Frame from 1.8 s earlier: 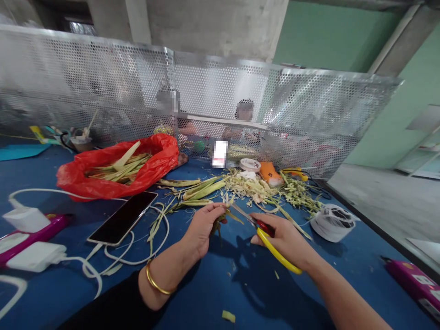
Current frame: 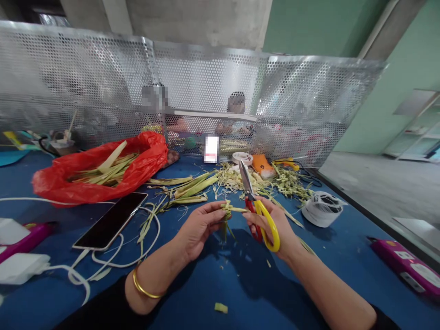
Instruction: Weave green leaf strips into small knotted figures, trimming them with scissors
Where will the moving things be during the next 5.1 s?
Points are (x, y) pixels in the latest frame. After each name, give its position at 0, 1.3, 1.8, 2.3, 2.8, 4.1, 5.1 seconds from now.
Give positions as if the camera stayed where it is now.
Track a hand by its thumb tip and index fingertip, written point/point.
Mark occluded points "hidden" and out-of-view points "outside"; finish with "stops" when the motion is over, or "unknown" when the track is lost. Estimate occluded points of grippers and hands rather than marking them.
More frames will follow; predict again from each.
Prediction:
scissors with red and yellow handles: (253, 205) (251, 222) (253, 224) (254, 225) (255, 214) (246, 215) (247, 224)
small knotted leaf figure: (226, 213) (209, 200) (210, 204) (212, 204) (227, 219) (224, 212) (219, 210)
left hand: (185, 213)/(185, 205) (172, 202)/(168, 198) (174, 204)/(171, 198) (174, 204)/(169, 192) (192, 224)/(185, 200) (185, 210)/(187, 210) (181, 206)/(182, 210)
right hand: (200, 216)/(207, 202) (204, 236)/(201, 228) (205, 238)/(202, 234) (206, 238)/(203, 235) (200, 225)/(199, 210) (197, 229)/(197, 211) (206, 239)/(204, 238)

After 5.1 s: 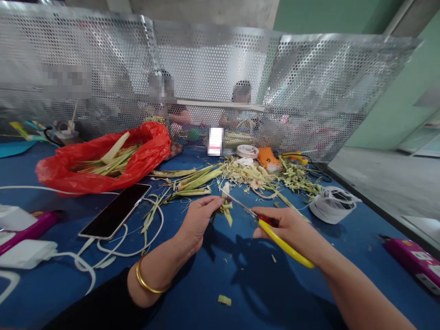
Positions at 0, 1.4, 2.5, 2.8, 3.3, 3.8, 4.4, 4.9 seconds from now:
small knotted leaf figure: (225, 204) (252, 209) (239, 213) (237, 208) (243, 212) (242, 223) (251, 213) (241, 221)
left hand: (185, 199)/(186, 203) (193, 200)/(194, 200) (206, 213)/(198, 210) (202, 208)/(199, 208) (206, 212)/(200, 211) (204, 210)/(197, 217) (204, 215)/(193, 197) (204, 212)/(200, 218)
right hand: (211, 233)/(209, 231) (199, 216)/(203, 216) (209, 215)/(204, 220) (194, 221)/(197, 228) (195, 222)/(205, 236) (196, 227)/(205, 244) (205, 216)/(207, 231) (197, 228)/(200, 241)

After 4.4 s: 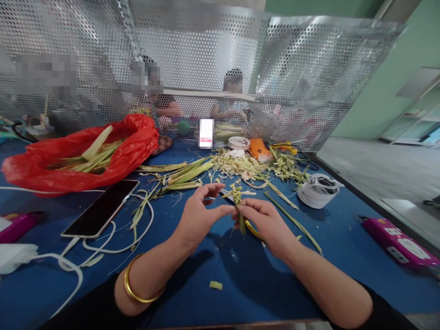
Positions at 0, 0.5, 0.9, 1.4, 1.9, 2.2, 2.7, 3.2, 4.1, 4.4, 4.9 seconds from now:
small knotted leaf figure: (238, 201) (228, 209) (230, 208) (228, 210) (228, 210) (230, 208) (232, 207) (239, 213) (234, 203) (233, 203) (229, 204)
left hand: (192, 205)/(183, 188) (192, 202)/(189, 208) (190, 202)/(186, 207) (188, 196)/(185, 209) (191, 202)/(183, 213) (192, 203)/(187, 210) (191, 204)/(188, 209) (198, 209)/(191, 214) (192, 203)/(191, 208) (192, 202)/(192, 212) (187, 198)/(185, 205)
right hand: (194, 206)/(196, 221) (187, 218)/(190, 230) (188, 215)/(190, 225) (187, 218)/(195, 230) (187, 218)/(191, 227) (187, 216)/(193, 227) (187, 212)/(190, 217) (193, 202)/(200, 215) (192, 207)/(192, 206) (193, 206)/(192, 205) (186, 210)/(189, 217)

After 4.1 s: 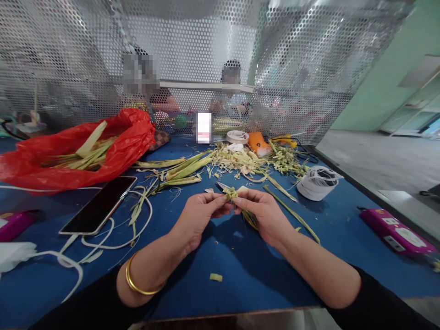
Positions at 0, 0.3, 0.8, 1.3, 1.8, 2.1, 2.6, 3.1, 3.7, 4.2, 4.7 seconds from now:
small knotted leaf figure: (232, 196) (232, 196) (228, 197) (225, 197) (223, 195) (219, 188) (220, 192) (221, 192) (224, 193) (223, 194) (221, 199)
left hand: (190, 197)/(189, 202) (190, 196)/(190, 206) (186, 192)/(183, 199) (185, 192)/(183, 198) (181, 186)/(183, 194) (182, 190)/(182, 190) (191, 199)/(185, 198) (193, 203)/(186, 200) (194, 206)/(190, 202) (194, 203)/(189, 205) (192, 210)/(185, 212)
right hand: (190, 201)/(190, 200) (191, 200)/(191, 199) (184, 204)/(187, 211) (186, 205)/(186, 214) (192, 204)/(185, 195) (199, 190)/(191, 195) (189, 203)/(190, 207) (188, 208)/(190, 209) (186, 209)/(194, 219) (187, 212)/(195, 221) (191, 206)/(195, 219)

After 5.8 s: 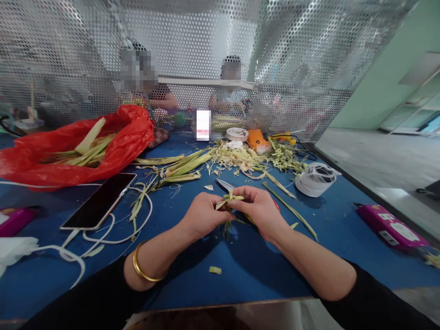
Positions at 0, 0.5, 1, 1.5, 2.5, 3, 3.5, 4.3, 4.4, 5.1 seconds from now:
small knotted leaf figure: (229, 201) (229, 194) (226, 190) hidden hidden hidden hidden hidden hidden hidden
long narrow green leaf strip: (293, 211) (293, 211) (293, 211) (293, 211) (293, 211) (293, 211) (293, 211) (236, 186) (233, 187) (228, 194)
left hand: (192, 217)/(181, 220) (195, 204)/(192, 207) (166, 172)/(174, 186) (179, 186)/(178, 192) (161, 177)/(165, 176) (147, 169)/(144, 167) (149, 167)/(146, 164) (173, 159)/(175, 168) (163, 154)/(166, 161) (157, 159)/(156, 165)
right hand: (184, 203)/(189, 197) (193, 188)/(193, 184) (186, 208)/(187, 209) (203, 174)/(201, 173) (188, 212)/(182, 207) (184, 213)/(182, 210) (259, 203)/(261, 203) (198, 189)/(196, 200) (198, 192)/(195, 204) (195, 204)/(198, 216)

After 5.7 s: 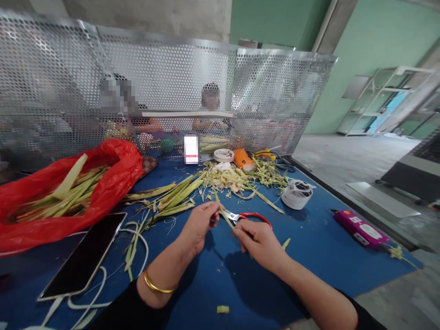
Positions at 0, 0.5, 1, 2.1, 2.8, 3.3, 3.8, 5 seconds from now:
long narrow green leaf strip: (228, 220) (208, 223) (202, 225) (187, 204) (191, 208) (192, 194) (186, 202) (184, 202)
short pale green leaf strip: (269, 202) (265, 197) (275, 190) (208, 202) (217, 196) (216, 211) (211, 215) (208, 209)
left hand: (180, 200)/(181, 210) (163, 204)/(164, 203) (168, 199)/(168, 203) (168, 193)/(166, 197) (165, 196)/(162, 204) (175, 197)/(170, 197) (168, 194)/(164, 197) (161, 190)/(156, 199)
right hand: (192, 231)/(197, 244) (219, 194)/(222, 198) (230, 179)/(227, 183) (193, 196)/(191, 194) (195, 193)/(195, 195) (182, 208)/(185, 219) (186, 209)/(186, 215) (183, 223)/(183, 231)

